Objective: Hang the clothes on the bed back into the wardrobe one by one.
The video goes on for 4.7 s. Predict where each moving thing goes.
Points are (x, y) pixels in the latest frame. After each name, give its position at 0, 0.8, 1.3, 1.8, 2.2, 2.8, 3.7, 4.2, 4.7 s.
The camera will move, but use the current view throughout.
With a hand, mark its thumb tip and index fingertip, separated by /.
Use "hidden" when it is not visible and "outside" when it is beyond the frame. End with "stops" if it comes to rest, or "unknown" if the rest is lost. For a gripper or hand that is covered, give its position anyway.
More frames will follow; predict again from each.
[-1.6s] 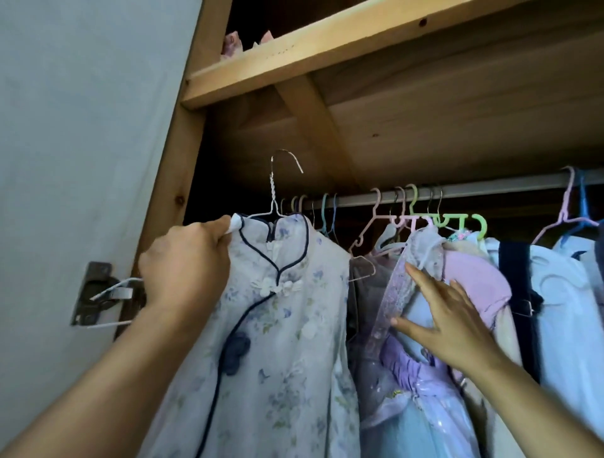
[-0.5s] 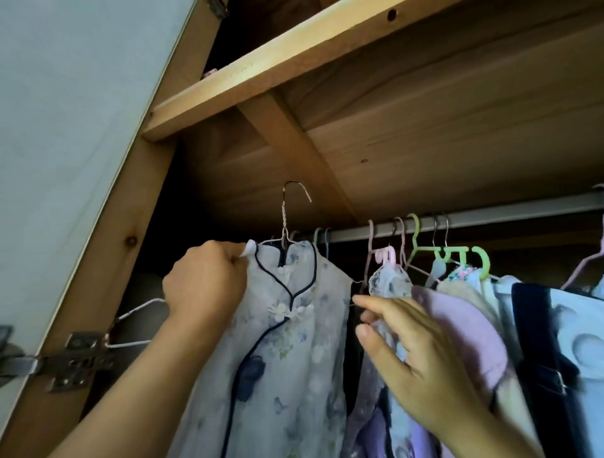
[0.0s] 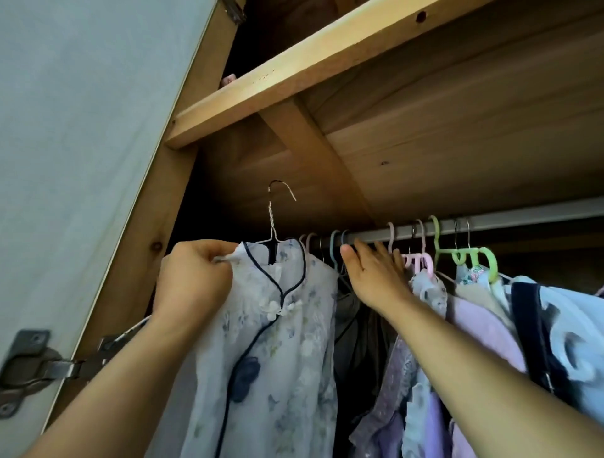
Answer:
white floral dress with navy trim on wire hanger: (264, 354) (331, 348) (350, 350) (352, 361) (352, 365) (353, 368) (332, 383) (326, 375) (304, 368)
lilac and blue princess dress on pink hanger: (411, 406) (423, 385) (433, 392) (435, 408) (431, 411) (427, 408) (436, 425) (420, 415) (367, 393)
left hand: (219, 266)/(246, 250) (290, 265)/(302, 242) (331, 271)/(343, 252) (325, 276)/(338, 265) (336, 270)/(344, 258) (338, 271)/(347, 254) (329, 277)/(337, 266) (332, 263)/(339, 255) (323, 260)/(324, 262)
right hand: (346, 246)/(352, 238) (388, 219)/(383, 232) (371, 283)/(376, 240) (371, 282)/(376, 241) (391, 317)/(386, 278) (389, 306)/(392, 274) (400, 311)/(407, 282) (396, 278)/(397, 242) (338, 293)/(354, 233)

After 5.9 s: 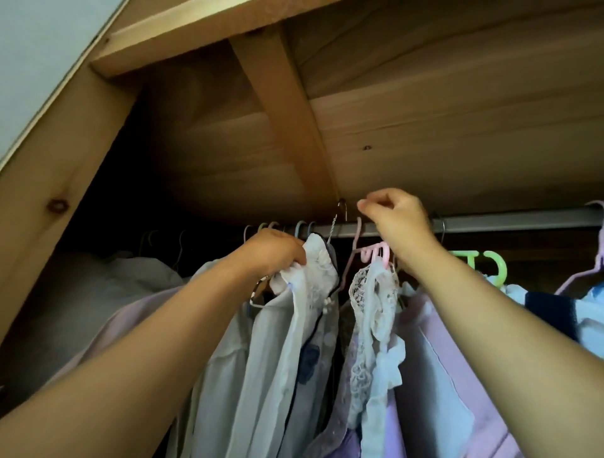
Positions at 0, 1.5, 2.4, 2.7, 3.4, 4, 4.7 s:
white floral dress with navy trim on wire hanger: (288, 354) (298, 321) (298, 343) (315, 350) (282, 359) (310, 366) (312, 357)
lilac and blue princess dress on pink hanger: (373, 387) (411, 362) (408, 422) (424, 425) (433, 421) (453, 426) (458, 424)
left hand: (304, 256)/(310, 251) (311, 244)/(327, 231) (314, 253)/(332, 238) (325, 252)/(340, 242) (293, 263)/(312, 238) (320, 257)/(335, 246) (313, 258)/(330, 254)
right hand: (358, 198)/(360, 197) (356, 230)/(351, 215) (375, 335)/(367, 303) (381, 339)/(382, 311) (405, 368)/(395, 321) (409, 309)/(405, 303) (409, 303)/(408, 307)

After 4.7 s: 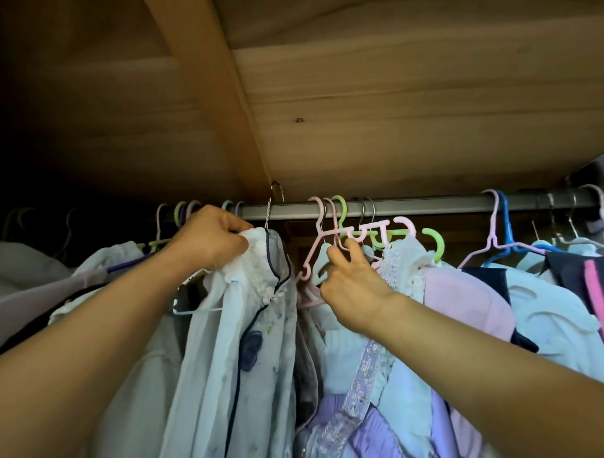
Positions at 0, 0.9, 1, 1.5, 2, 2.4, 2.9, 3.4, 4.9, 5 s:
white floral dress with navy trim on wire hanger: (236, 349) (237, 356) (232, 360) (204, 386) (162, 435) (145, 453) (147, 442) (201, 383) (226, 373) (229, 378)
lilac and blue princess dress on pink hanger: (377, 397) (369, 404) (365, 403) (368, 413) (361, 444) (363, 454) (344, 454) (350, 430) (339, 411) (341, 419)
left hand: (239, 241)/(258, 236) (247, 241)/(267, 239) (254, 246)/(270, 237) (229, 251)/(242, 233) (169, 250)/(188, 212) (162, 265)/(189, 221) (199, 230)/(213, 215) (219, 234)/(239, 217) (264, 258)/(255, 224) (267, 259)/(254, 223)
right hand: (337, 285)/(336, 289) (334, 290)/(325, 288) (332, 294)/(319, 283) (355, 329)/(349, 312) (329, 293)/(315, 276) (323, 305)/(313, 288) (336, 346)/(334, 324) (340, 345)/(343, 318) (329, 316)/(334, 310) (345, 296)/(341, 274)

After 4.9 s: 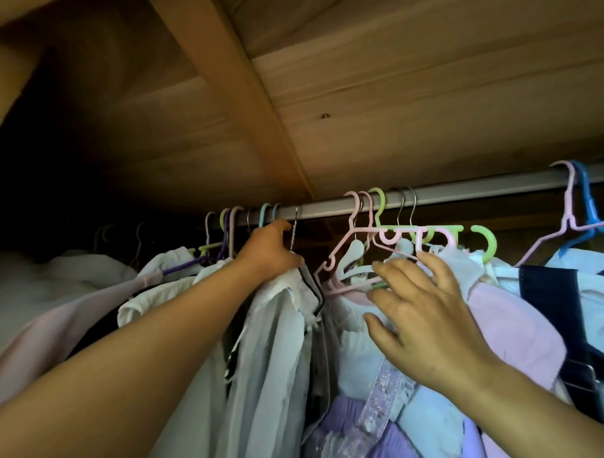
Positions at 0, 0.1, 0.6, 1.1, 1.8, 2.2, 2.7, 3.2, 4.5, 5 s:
white floral dress with navy trim on wire hanger: (274, 368) (277, 373) (259, 388) outside stops
lilac and blue princess dress on pink hanger: (382, 411) (385, 420) outside outside outside stops
left hand: (303, 256)/(293, 223) (305, 257)/(291, 222) (303, 245)/(288, 233) (217, 256)/(226, 273) unknown
right hand: (369, 313)/(376, 306) (382, 291)/(379, 268) (341, 314)/(343, 219) (233, 293)/(243, 247) unknown

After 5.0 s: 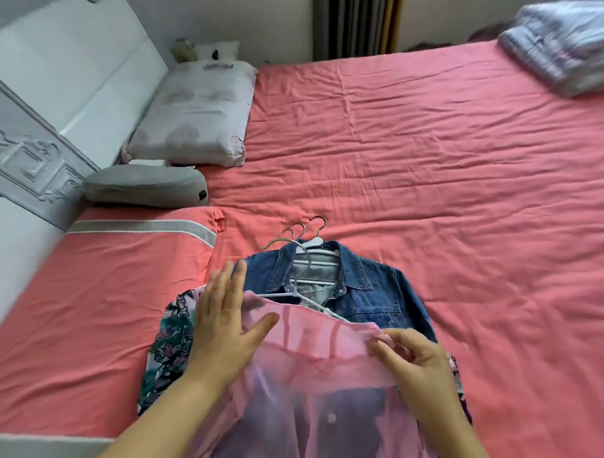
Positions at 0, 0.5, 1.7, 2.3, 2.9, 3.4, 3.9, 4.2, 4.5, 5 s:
pink hooded jacket with floral sleeves on hanger: (311, 401) outside hidden hidden hidden hidden hidden hidden hidden hidden
left hand: (276, 312)/(246, 262) outside unknown

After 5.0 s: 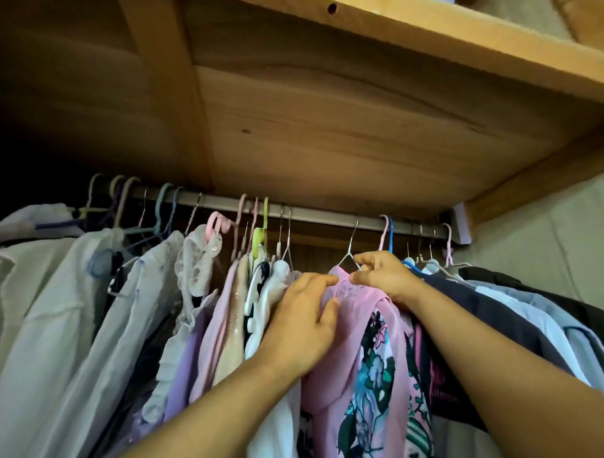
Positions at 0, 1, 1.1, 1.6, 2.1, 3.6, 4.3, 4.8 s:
pink hooded jacket with floral sleeves on hanger: (363, 378) outside outside hidden hidden hidden hidden hidden
pale blue-white garment on hanger: (278, 415) outside outside hidden hidden hidden hidden hidden
right hand: (351, 282)/(356, 282) outside unknown

